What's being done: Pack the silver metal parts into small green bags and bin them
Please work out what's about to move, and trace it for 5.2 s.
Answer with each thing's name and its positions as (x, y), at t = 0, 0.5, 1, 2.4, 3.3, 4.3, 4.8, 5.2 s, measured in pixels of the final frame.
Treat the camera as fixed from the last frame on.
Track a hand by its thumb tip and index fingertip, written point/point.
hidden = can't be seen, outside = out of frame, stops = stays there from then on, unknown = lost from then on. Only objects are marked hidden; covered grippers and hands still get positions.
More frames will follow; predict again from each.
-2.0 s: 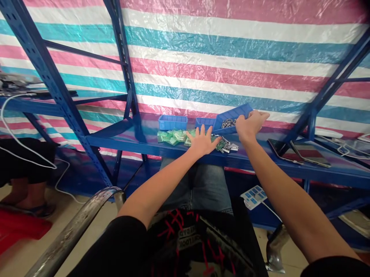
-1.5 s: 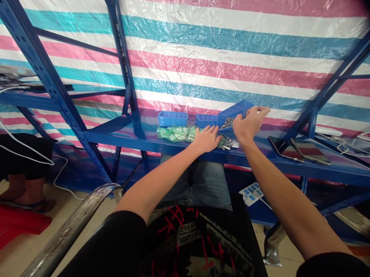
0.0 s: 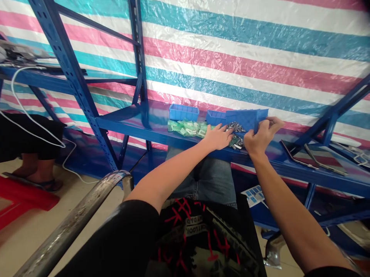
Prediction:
blue plastic bin: (246, 120) (245, 121) (255, 122) hidden (257, 125) stops
blue plastic bin: (216, 118) (216, 118) (216, 118) (216, 118) (226, 118) (221, 117) (226, 117) (229, 117)
bunch of small silver metal parts: (235, 128) (240, 136) stops
right hand: (252, 134)/(256, 129) (249, 134)/(251, 129) (260, 135)/(265, 130) unknown

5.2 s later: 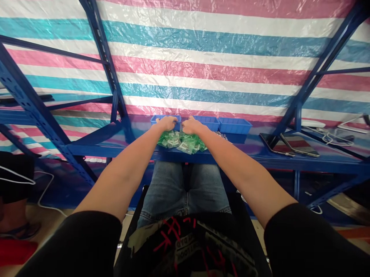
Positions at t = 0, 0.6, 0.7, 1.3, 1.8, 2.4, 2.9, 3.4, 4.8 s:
blue plastic bin: (166, 122) (169, 123) (169, 123) (170, 122) (177, 124) stops
left hand: (175, 124)/(178, 122) (177, 125)/(181, 122) (177, 125)/(181, 122) (179, 125)/(183, 121) (182, 119)/(185, 116) (186, 157)/(192, 151) (173, 139)/(175, 136) (182, 150)/(182, 148) (181, 153)/(183, 142)
right hand: (183, 130)/(182, 129) (181, 129)/(183, 131) (181, 129)/(183, 131) (181, 130)/(182, 133) (186, 119)/(185, 123) (205, 168)/(201, 157) (201, 168)/(198, 159) (202, 163)/(203, 157) (189, 126)/(192, 123)

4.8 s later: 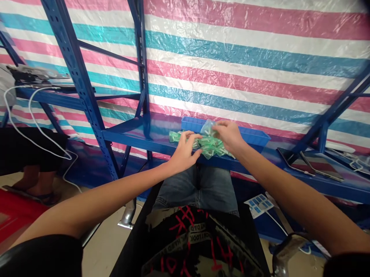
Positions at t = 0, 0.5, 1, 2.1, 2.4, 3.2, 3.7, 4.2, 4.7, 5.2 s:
small green bag: hidden hidden hidden (216, 150) (217, 156) (216, 156) (213, 149) (214, 148) (197, 123) hidden
left hand: (201, 151)/(204, 141) (205, 161)/(210, 154) (200, 144)/(200, 146) (208, 142)/(209, 151) (212, 157)/(214, 152) (203, 157)/(210, 156) (208, 153)/(208, 141) (203, 153)/(210, 151) (191, 156)/(197, 149) (190, 142)/(190, 143)

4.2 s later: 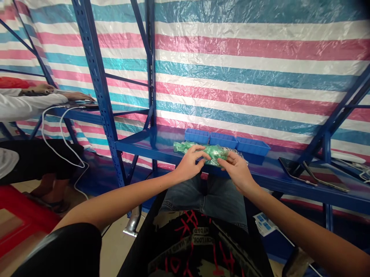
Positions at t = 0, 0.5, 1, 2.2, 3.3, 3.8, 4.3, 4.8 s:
small green bag: (214, 156) (199, 134) hidden hidden hidden hidden hidden hidden
small green bag: hidden hidden (196, 149) (201, 138) (191, 136) (202, 125) hidden hidden
small green bag: hidden hidden hidden hidden hidden hidden (191, 147) (185, 139)
left hand: (204, 160)/(210, 159) (194, 164)/(199, 158) (193, 151)/(192, 152) (198, 139)/(198, 134) (189, 137)/(188, 131) (188, 141)/(187, 136) (183, 153)/(187, 151) (185, 140)/(181, 139)
right hand: (217, 158)/(217, 155) (204, 121)/(212, 123) (209, 177)/(209, 169) (210, 138)/(206, 132) (197, 139)/(193, 135) (202, 128)/(204, 122) (209, 133)/(210, 134) (185, 142)/(185, 139)

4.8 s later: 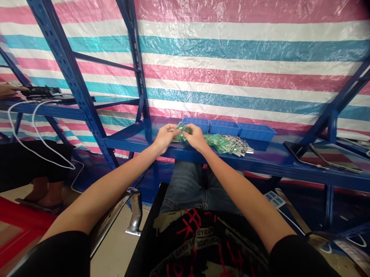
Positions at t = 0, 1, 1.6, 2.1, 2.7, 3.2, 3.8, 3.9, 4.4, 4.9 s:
small green bag: (181, 129) (178, 135) (181, 134) (181, 135) (196, 120) hidden hidden hidden hidden hidden
left hand: (182, 131)/(177, 130) (177, 135)/(179, 133) (179, 128)/(180, 129) (176, 132)/(176, 132) (183, 139)/(185, 135) (193, 151)/(189, 148) (176, 131)/(174, 132) (176, 132)/(174, 132) (180, 141)/(183, 140) (176, 130)/(177, 129)
right hand: (182, 133)/(182, 130) (180, 134)/(180, 131) (189, 134)/(187, 135) (191, 124)/(187, 128) (198, 124)/(202, 120) (199, 113)/(207, 107) (192, 132)/(192, 134) (190, 131)/(191, 133) (180, 129)/(181, 129) (186, 130)/(186, 131)

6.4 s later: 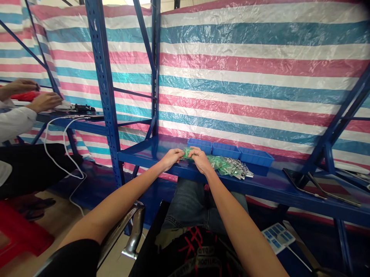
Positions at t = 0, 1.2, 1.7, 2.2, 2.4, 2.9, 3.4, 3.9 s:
small green bag: hidden hidden (213, 163) (214, 164) (217, 164) (209, 151) (209, 150) (213, 153)
left hand: (187, 152)/(183, 155) (184, 161)/(184, 157) (180, 151)/(180, 151) (212, 160)/(211, 161) (210, 151)/(213, 159) (208, 150)/(205, 143) (207, 149)/(204, 143) (211, 150)/(209, 148)
right hand: (191, 157)/(189, 155) (218, 159)/(217, 158) (223, 164)/(223, 163) (216, 166)/(217, 162) (221, 165)/(223, 163) (217, 151)/(211, 149) (216, 150)/(213, 147) (221, 146)/(219, 142)

